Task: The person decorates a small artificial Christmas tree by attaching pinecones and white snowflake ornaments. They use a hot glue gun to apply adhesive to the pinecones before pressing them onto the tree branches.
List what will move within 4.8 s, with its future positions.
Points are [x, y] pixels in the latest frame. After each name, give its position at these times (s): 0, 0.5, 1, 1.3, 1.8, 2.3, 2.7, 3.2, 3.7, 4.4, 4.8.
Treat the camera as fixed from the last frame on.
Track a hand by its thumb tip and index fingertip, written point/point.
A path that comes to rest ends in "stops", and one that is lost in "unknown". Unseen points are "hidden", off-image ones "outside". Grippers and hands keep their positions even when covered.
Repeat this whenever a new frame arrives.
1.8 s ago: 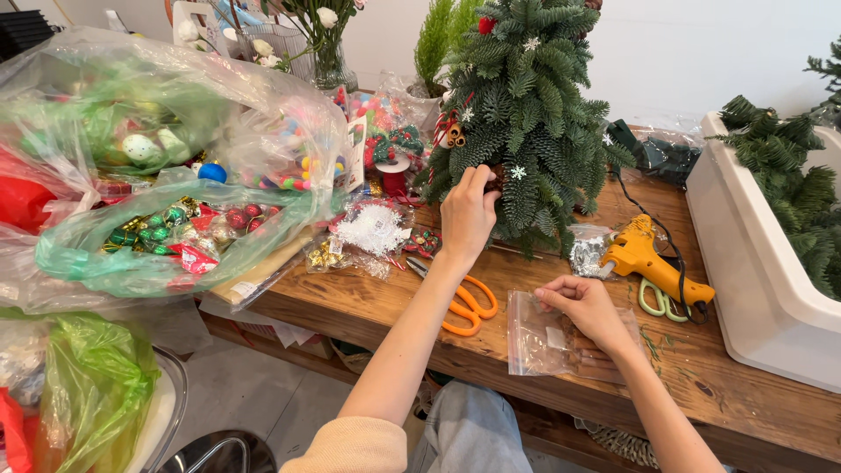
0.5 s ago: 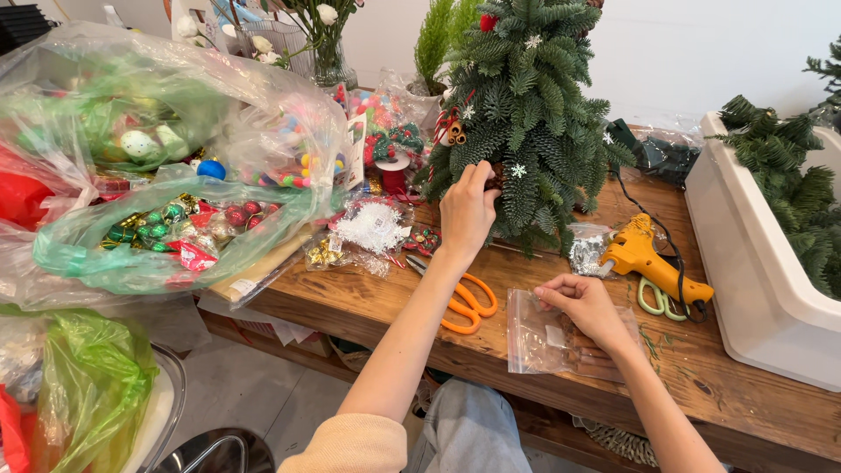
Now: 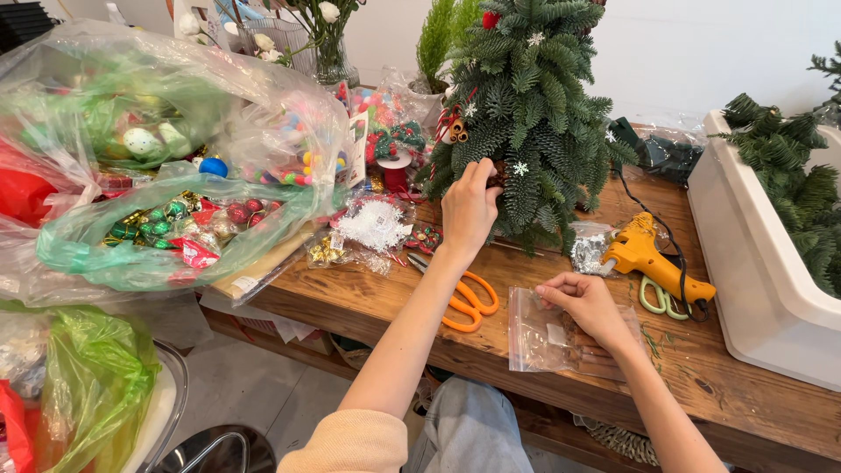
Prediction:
left hand: [500, 190]/[494, 177] [500, 190]/[495, 176] [499, 194]/[492, 177] [499, 195]/[491, 176] [501, 192]/[495, 174] [502, 192]/[496, 174] [501, 191]/[496, 174] [496, 197]/[490, 174] [501, 194]/[497, 173] [572, 173]/[545, 157] [620, 224]/[610, 230]
right hand: [536, 292]/[536, 290] [537, 293]/[536, 291] [537, 292]/[537, 291] [538, 292]/[536, 290] [537, 293]/[536, 291] [537, 293]/[536, 290] [537, 293]/[536, 290] [538, 292]/[536, 290] [538, 293]/[536, 290] [539, 294]/[538, 291] [569, 276]/[567, 273]

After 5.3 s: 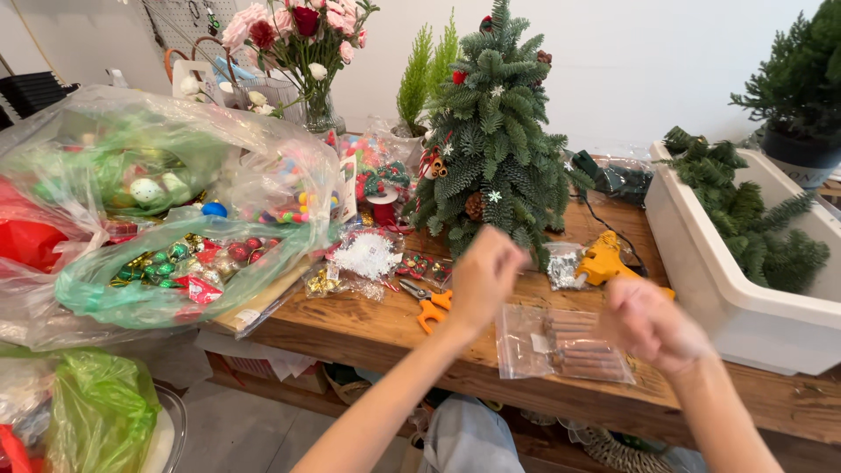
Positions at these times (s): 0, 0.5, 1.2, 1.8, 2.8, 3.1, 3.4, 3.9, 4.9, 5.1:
clear bag of white snowflakes: [365, 255] [365, 255] [365, 255] [365, 255] [395, 270] [393, 288] [396, 289] [394, 281] [404, 265] [409, 268]
left hand: [526, 256]/[527, 265] [609, 408]/[596, 418] [429, 238]/[425, 242] [408, 254]/[418, 260] [410, 277]/[418, 288] [415, 323]/[425, 328] [388, 306]/[393, 302] [380, 301]/[379, 300] [401, 243]/[401, 241] [408, 235]/[410, 235]
right hand: [615, 303]/[608, 309] [592, 265]/[564, 253] [532, 292]/[520, 284] [464, 270]/[470, 231] [401, 370]/[401, 379] [420, 269]/[413, 276] [409, 318]/[406, 328] [437, 305]/[432, 313] [383, 277]/[411, 225] [391, 278]/[407, 234]

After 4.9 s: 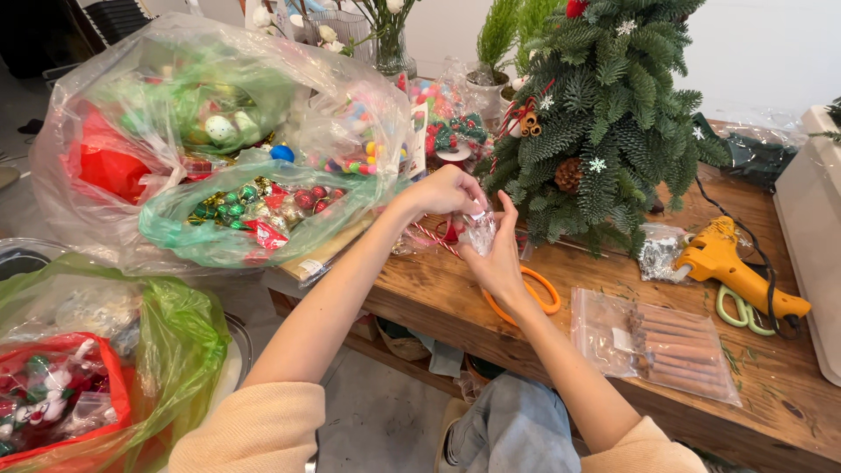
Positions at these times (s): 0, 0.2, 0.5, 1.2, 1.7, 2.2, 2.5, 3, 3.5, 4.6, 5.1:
clear bag of white snowflakes: [478, 233] [483, 236] [501, 261] [514, 277] [532, 295] [542, 308] [540, 305] [545, 309] [537, 297] [573, 313] [607, 332]
left hand: [485, 211]/[484, 209] [494, 203]/[495, 202] [499, 190]/[501, 186] [519, 227]/[520, 217] [534, 242]/[537, 239] [530, 211]/[536, 211] [531, 257]/[538, 258] [534, 277]/[544, 279] [527, 260]/[531, 263] [550, 219]/[549, 215] [565, 194]/[555, 197]
right hand: [462, 248]/[499, 191] [470, 249]/[492, 201] [503, 259]/[486, 204] [524, 280]/[516, 258] [541, 298]/[535, 256] [544, 315]/[516, 227] [556, 312]/[528, 253] [549, 290]/[545, 256] [533, 263]/[535, 254] [596, 274]/[592, 258] [627, 286]/[600, 263]

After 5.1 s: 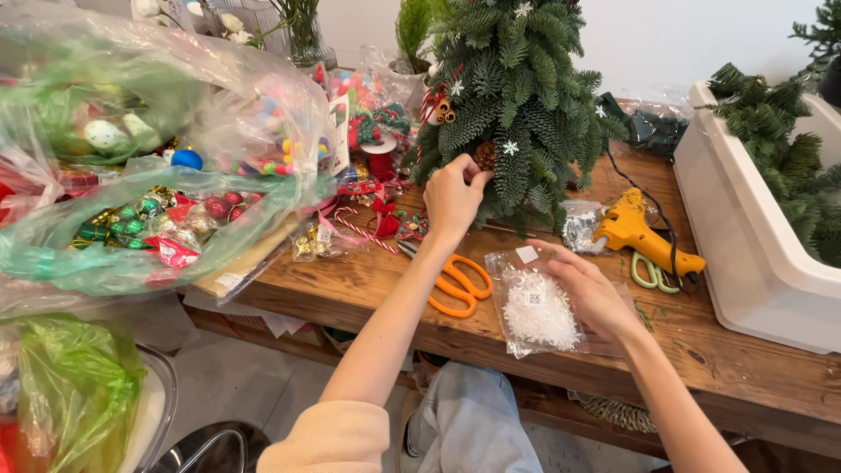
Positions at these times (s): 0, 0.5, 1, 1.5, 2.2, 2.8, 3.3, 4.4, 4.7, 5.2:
clear bag of white snowflakes: [536, 307] [613, 276] [630, 227] [444, 294] [357, 207] stops
left hand: [489, 175]/[480, 180] [493, 176]/[482, 182] [490, 173]/[478, 181] [484, 174]/[478, 177] [485, 171]/[477, 175] [490, 173]/[478, 152] [491, 165]/[485, 151] [491, 162]/[491, 146] stops
right hand: [551, 260]/[527, 241] [666, 244]/[637, 239] [667, 204]/[662, 191] [445, 253]/[443, 246] [346, 251]/[357, 213] [522, 226]/[515, 214] [494, 214]/[499, 210] [498, 213]/[504, 203] [521, 221]/[513, 206] [533, 239]/[527, 225]

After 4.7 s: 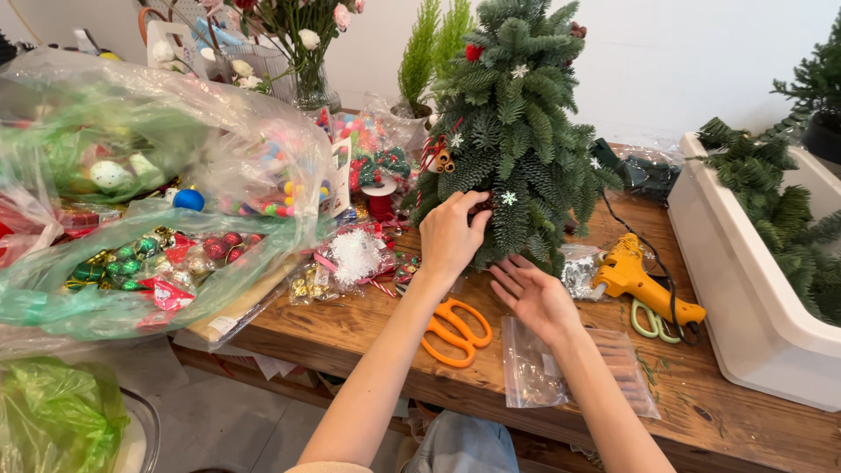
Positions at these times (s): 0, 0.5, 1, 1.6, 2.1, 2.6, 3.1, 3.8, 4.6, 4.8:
right hand: [518, 272]/[510, 256] [531, 290]/[524, 274] stops

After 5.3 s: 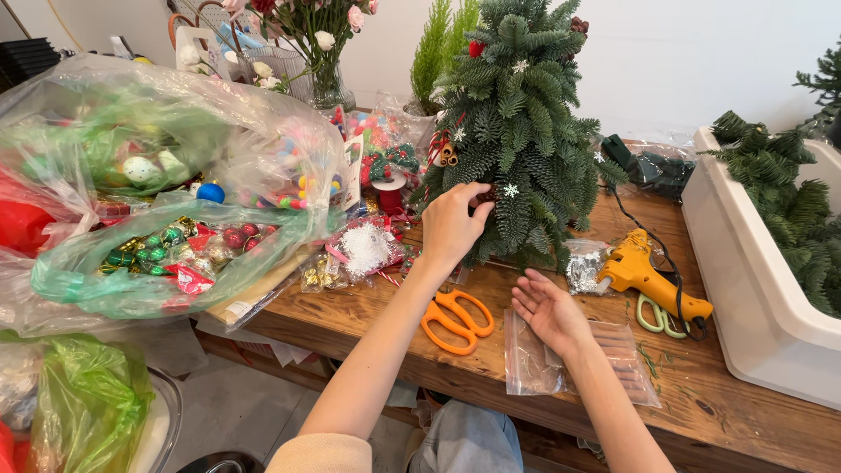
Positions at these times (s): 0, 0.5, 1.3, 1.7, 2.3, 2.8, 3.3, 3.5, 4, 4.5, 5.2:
left hand: [489, 205]/[490, 190] [486, 222]/[482, 219] [498, 226]/[490, 223] [485, 217]/[488, 215] [317, 234]/[323, 204] [485, 220]/[495, 195] [489, 210]/[492, 191] [488, 209]/[493, 190] [490, 208]/[490, 187] stops
right hand: [532, 284]/[528, 270] [531, 284]/[528, 270] [509, 272]/[514, 239] [502, 259]/[500, 225] [500, 262]/[498, 224] [506, 259]/[501, 222] [506, 276]/[499, 247] [500, 280]/[494, 261] [494, 269]/[496, 252] [493, 253]/[504, 247] [494, 254]/[506, 239]

